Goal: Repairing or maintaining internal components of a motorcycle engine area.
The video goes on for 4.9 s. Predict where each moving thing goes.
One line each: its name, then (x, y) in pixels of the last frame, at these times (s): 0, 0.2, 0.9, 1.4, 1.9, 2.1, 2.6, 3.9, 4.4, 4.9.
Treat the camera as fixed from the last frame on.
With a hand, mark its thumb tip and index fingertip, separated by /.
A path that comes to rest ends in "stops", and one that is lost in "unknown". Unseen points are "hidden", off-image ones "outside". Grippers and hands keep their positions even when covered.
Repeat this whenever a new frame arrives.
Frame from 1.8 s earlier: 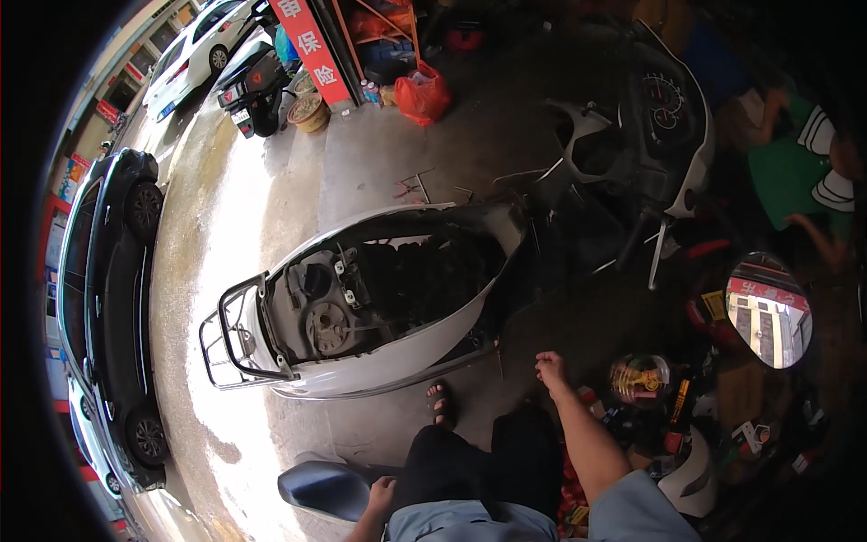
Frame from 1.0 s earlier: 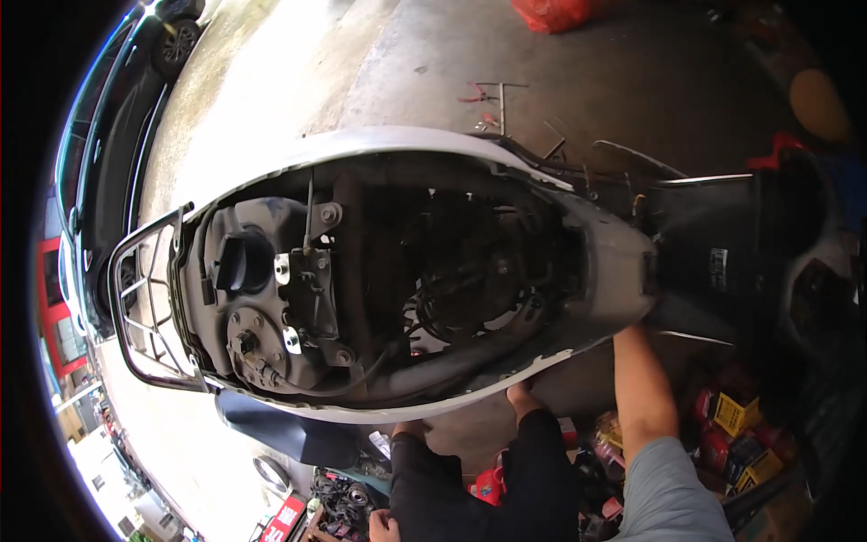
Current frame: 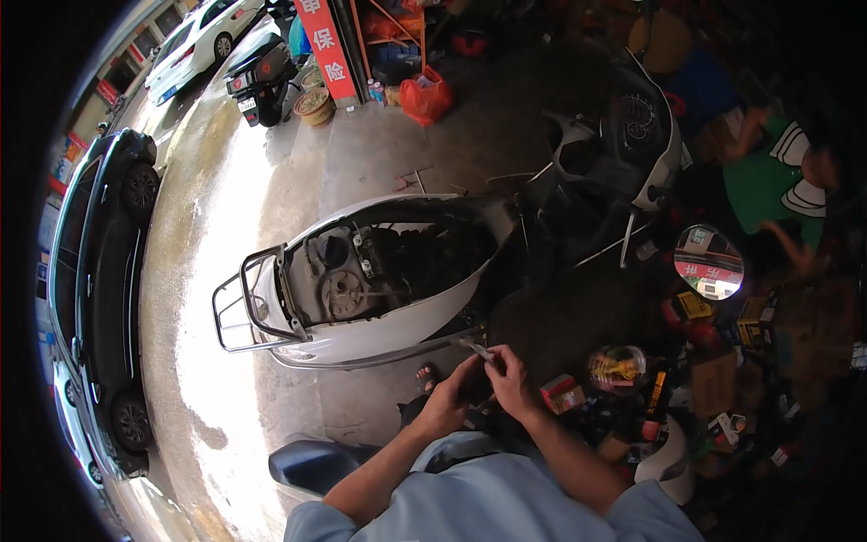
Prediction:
left hand: (464, 401)/(478, 358) (454, 396)/(456, 353) (506, 403)/(504, 363) (467, 374)/(468, 368) (452, 382)/(443, 370) (468, 388)/(472, 378) (473, 404)/(472, 377) (622, 381)/(632, 397) (628, 387)/(620, 386) (688, 340)/(681, 337)
right hand: (487, 362)/(491, 352) (560, 355)/(555, 347) (541, 364)/(538, 353) (535, 367)/(532, 358) (544, 377)/(547, 368) (482, 399)/(488, 387) (479, 393)/(482, 382) (584, 399)/(588, 396) (648, 400)/(643, 394) (675, 361)/(673, 363)

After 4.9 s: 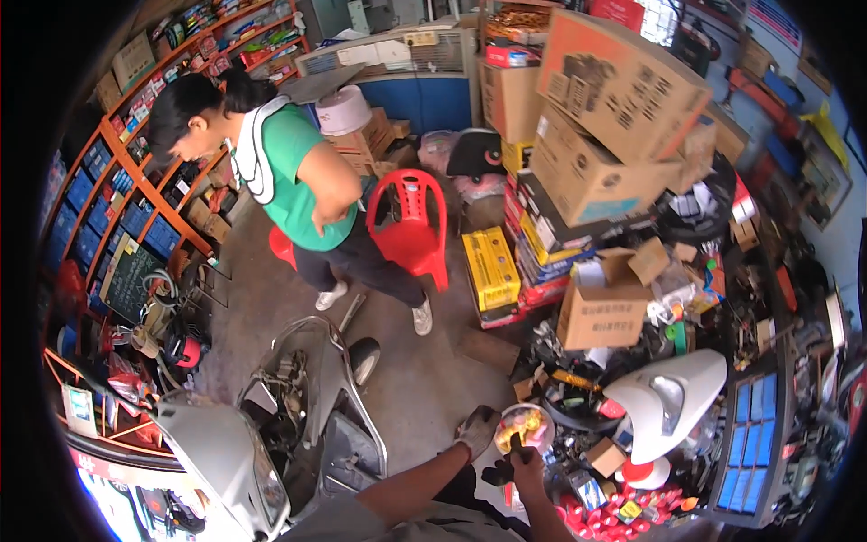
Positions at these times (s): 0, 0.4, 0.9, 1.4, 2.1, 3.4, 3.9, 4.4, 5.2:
red plastic armchair: (408, 233) (408, 233) (408, 233) (416, 240) (331, 227) (318, 232) stops
metal wire floor fan: hidden hidden (416, 202) (416, 202) (416, 202) (428, 210) (423, 215) (408, 239) (400, 236)
left hand: (499, 417)/(496, 416) (421, 356)/(431, 373) (362, 333)/(370, 341) (345, 336)/(351, 341) unknown
right hand: (509, 455)/(514, 450) (428, 386)/(428, 368) (433, 262)/(436, 264) (457, 230)/(468, 228) (356, 210)/(356, 209) (434, 188)/(438, 187) (429, 198)/(434, 196) (421, 221)/(425, 220) (416, 225)/(420, 226)

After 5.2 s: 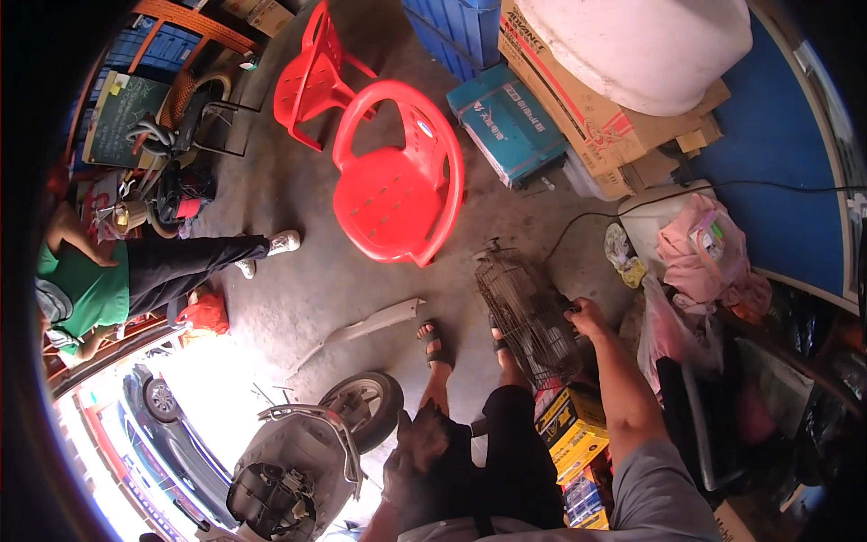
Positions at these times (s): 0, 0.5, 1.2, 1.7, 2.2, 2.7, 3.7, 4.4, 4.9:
left hand: (409, 456)/(412, 461) (416, 453)/(420, 461) (424, 451)/(429, 455) (401, 453)/(407, 443) (362, 487)/(368, 473) (308, 470)/(327, 466) (179, 383)/(188, 378) (155, 411)/(161, 407) (155, 418)/(159, 416)
right hand: (564, 313)/(569, 310) (570, 308)/(575, 305) (577, 304)/(580, 302) (596, 288)/(598, 278) (370, 490)/(363, 476) (312, 466)/(313, 460) (189, 384)/(192, 396) (189, 415)/(199, 415) (189, 428)/(197, 423)

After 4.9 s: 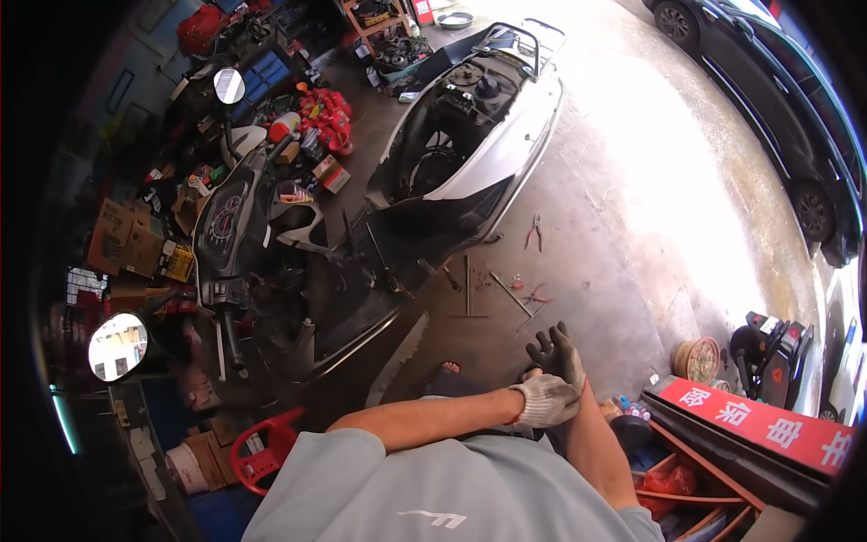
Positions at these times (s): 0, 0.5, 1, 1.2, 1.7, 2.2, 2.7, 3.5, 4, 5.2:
left hand: (572, 408)/(562, 404) (601, 329)/(601, 330) (612, 334)/(610, 340) (604, 333)/(602, 348) (532, 330)/(527, 330) (446, 352)/(449, 359) (534, 213)/(528, 217) (498, 47)/(499, 53) (508, 50)/(500, 60) (503, 79)/(502, 85)
right hand: (555, 331)/(557, 323) (631, 274)/(601, 262) (596, 274)/(591, 271) (575, 293)/(572, 288) (600, 317)/(599, 328) (625, 364)/(623, 366) (634, 363)/(632, 365) (674, 127)/(672, 132) (622, 66)/(626, 72) (405, 68)/(403, 67)

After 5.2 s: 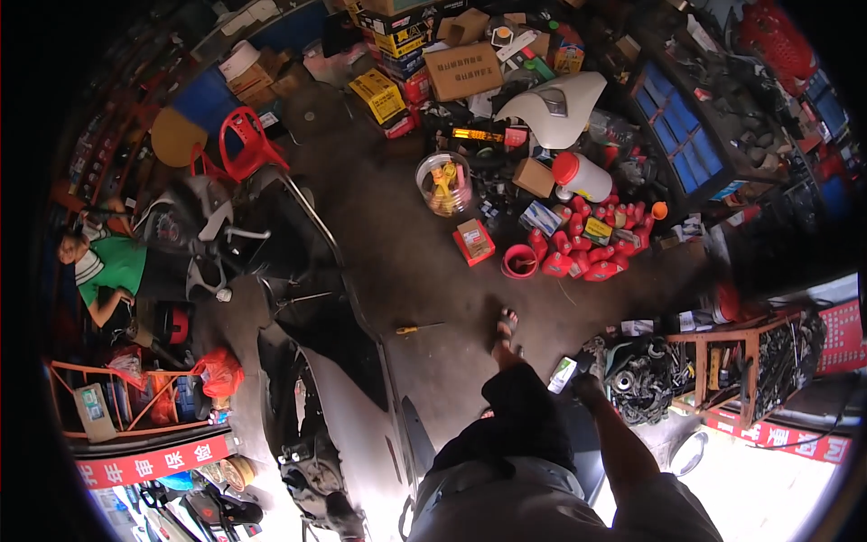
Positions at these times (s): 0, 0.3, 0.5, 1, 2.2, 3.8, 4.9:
small brown cardboard box with label: (473, 243) (473, 243) (473, 243) (443, 252) (457, 242) (429, 238) (441, 226)
left hand: (339, 502)/(334, 496) (389, 408)/(388, 402) (422, 302)/(417, 295) (459, 248)/(435, 242) (443, 241)/(453, 247) (408, 231)/(421, 239) (461, 239)/(457, 246)
right hand: (566, 393)/(569, 390) (523, 325)/(521, 325) (489, 309)/(485, 314) (472, 266)/(483, 268) (487, 245)/(482, 236) (486, 253)/(488, 249) (502, 248)/(497, 248)

